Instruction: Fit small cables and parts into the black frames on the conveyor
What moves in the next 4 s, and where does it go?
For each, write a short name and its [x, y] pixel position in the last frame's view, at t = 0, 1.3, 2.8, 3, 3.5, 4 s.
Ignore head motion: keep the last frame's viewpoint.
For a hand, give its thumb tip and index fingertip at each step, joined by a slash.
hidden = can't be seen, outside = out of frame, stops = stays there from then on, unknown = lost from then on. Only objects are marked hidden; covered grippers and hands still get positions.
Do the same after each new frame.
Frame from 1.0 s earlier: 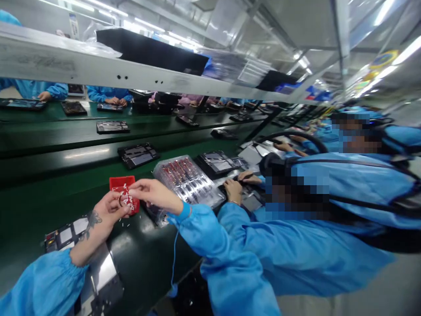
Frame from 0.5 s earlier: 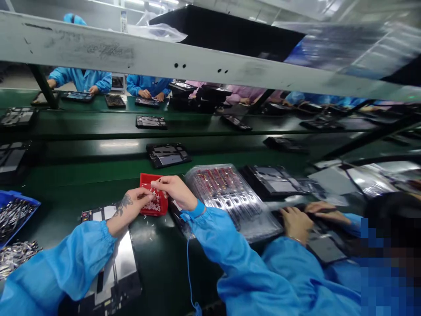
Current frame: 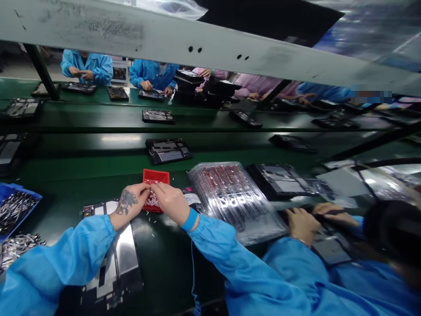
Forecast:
small white part: [150, 186] hidden [86, 250] [86, 250] hidden hidden
left hand: [149, 190]/[154, 190] [144, 189]/[147, 192] [80, 252]/[84, 239] [82, 252]/[85, 238] [81, 253]/[85, 251] [81, 254]/[96, 243]
right hand: [154, 191]/[150, 188] [162, 181]/[163, 187] [92, 244]/[98, 250] [91, 244]/[96, 250] [90, 232]/[92, 235] [93, 231]/[94, 232]

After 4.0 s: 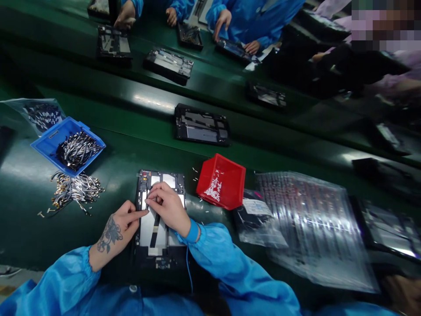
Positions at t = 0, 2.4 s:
black tablet frame with silver plate and ribbon cable: [160, 219] [156, 114]
black tablet frame with silver plate and ribbon cable: [202, 126] [195, 180]
left hand: [136, 217]/[149, 212] [147, 131]/[149, 120]
right hand: [147, 200]/[149, 202] [232, 163]/[224, 157]

